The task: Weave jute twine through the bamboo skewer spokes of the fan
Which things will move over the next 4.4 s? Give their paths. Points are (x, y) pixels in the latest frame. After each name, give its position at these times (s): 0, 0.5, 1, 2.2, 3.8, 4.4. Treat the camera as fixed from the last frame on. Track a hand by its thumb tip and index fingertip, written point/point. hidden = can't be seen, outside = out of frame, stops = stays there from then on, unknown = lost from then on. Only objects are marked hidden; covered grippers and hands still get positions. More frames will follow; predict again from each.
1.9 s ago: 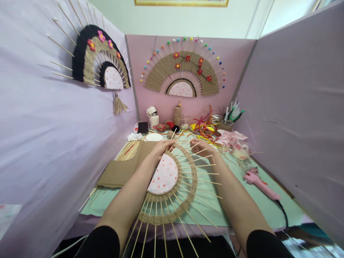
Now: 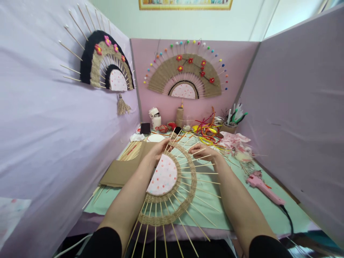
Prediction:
woven skewer fan with pink dotted center: (169, 183) (168, 182) (168, 181) (168, 175) stops
jute twine strand: (189, 150) (189, 150) hidden (195, 147) (193, 154) (200, 143)
left hand: (171, 139)/(174, 140) (173, 142)/(176, 140) (171, 143)/(173, 140) (168, 144)/(168, 136) (152, 136)/(169, 135) (154, 137)/(170, 136)

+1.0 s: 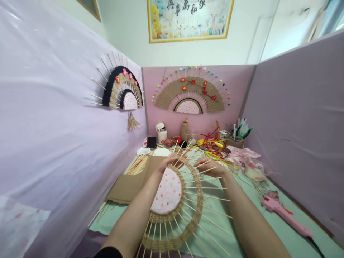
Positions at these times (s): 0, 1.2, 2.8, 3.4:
woven skewer fan with pink dotted center: (175, 199) (174, 191) stops
jute twine strand: hidden (202, 163) (200, 169) (206, 159)
left hand: (178, 158)/(179, 155) (174, 159)/(175, 151) (159, 150)/(175, 150) (161, 151)/(177, 150)

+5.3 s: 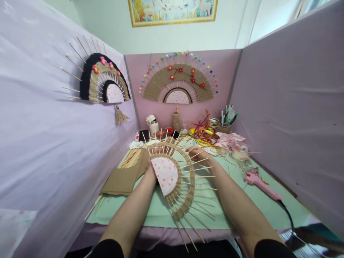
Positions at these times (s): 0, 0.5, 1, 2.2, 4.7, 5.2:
jute twine strand: (189, 152) (185, 153) (185, 155) (193, 145) (194, 151) (186, 161)
right hand: (188, 150)/(187, 151) (184, 152)/(183, 152) (184, 154)/(183, 154) (192, 137)/(193, 139) (194, 145)/(197, 149) (185, 162)/(188, 163)

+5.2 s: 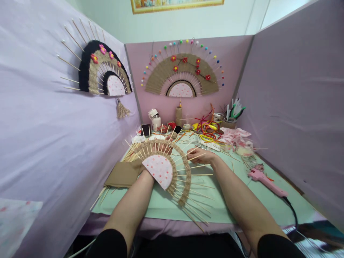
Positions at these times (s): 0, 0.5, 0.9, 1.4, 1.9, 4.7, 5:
woven skewer fan with pink dotted center: hidden hidden (164, 165) (165, 165) (164, 166) (182, 132) (176, 138)
jute twine strand: (189, 156) (190, 152) (190, 153) (190, 153) (198, 150) (204, 142) (199, 145)
right hand: (188, 157)/(191, 158) (189, 150)/(190, 152) (189, 150)/(190, 152) (190, 152)/(190, 153) (195, 142)/(198, 144) (204, 134)/(195, 132) (199, 137)/(192, 134)

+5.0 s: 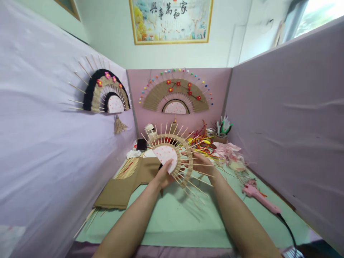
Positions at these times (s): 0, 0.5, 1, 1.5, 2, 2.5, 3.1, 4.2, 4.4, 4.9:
woven skewer fan with pink dotted center: (171, 154) (161, 150) (161, 151) (159, 150) (156, 149) (158, 151) (158, 151) (152, 148) (152, 148) (159, 152)
jute twine strand: (193, 161) (189, 162) (190, 165) (193, 164) (197, 163) (185, 168) (185, 169) (197, 172) (195, 172) (184, 177)
left hand: (172, 160)/(179, 162) (163, 158)/(170, 156) (162, 158)/(169, 155) (159, 156)/(166, 154) (158, 156)/(163, 152) (159, 155)/(167, 152) (164, 163)/(169, 153) (161, 163)/(167, 154) (162, 163)/(167, 155) (167, 164)/(172, 155)
right hand: (193, 153)/(186, 150) (192, 157)/(188, 150) (188, 158)/(184, 154) (191, 158)/(188, 155) (194, 154)/(192, 152) (182, 163)/(182, 163) (181, 162)/(180, 161) (193, 160)/(192, 159) (194, 161)/(193, 162) (180, 173)/(179, 177)

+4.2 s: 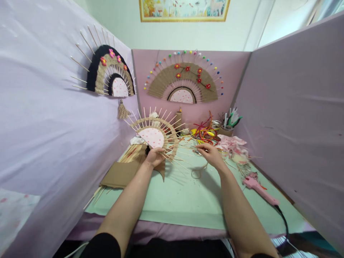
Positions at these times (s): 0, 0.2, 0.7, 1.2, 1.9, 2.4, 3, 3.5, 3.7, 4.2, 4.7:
woven skewer fan with pink dotted center: (156, 135) (156, 135) (163, 139) (165, 143) (162, 139) (160, 137) (159, 136) (163, 139) (166, 136) (162, 139) (160, 138)
jute twine strand: (199, 161) (198, 161) (186, 164) (189, 166) (188, 165) (187, 165) (194, 171) (180, 179) (182, 176) (185, 174) (192, 171)
left hand: (164, 150)/(170, 141) (165, 150)/(170, 142) (171, 151)/(176, 143) (176, 152)/(180, 147) (172, 153)/(181, 147) (170, 152)/(178, 146) (169, 151)/(176, 144) (177, 150)/(183, 143) (181, 147)/(188, 142) (178, 149)/(182, 145) (177, 148)/(181, 145)
right hand: (197, 149)/(195, 148) (198, 150)/(196, 151) (183, 161)/(182, 165) (183, 158)/(180, 160) (183, 160)/(181, 163) (186, 161)/(183, 162) (199, 162)/(198, 165) (182, 170)/(182, 175) (186, 167)/(184, 170) (189, 168)/(188, 171) (197, 165)/(195, 167)

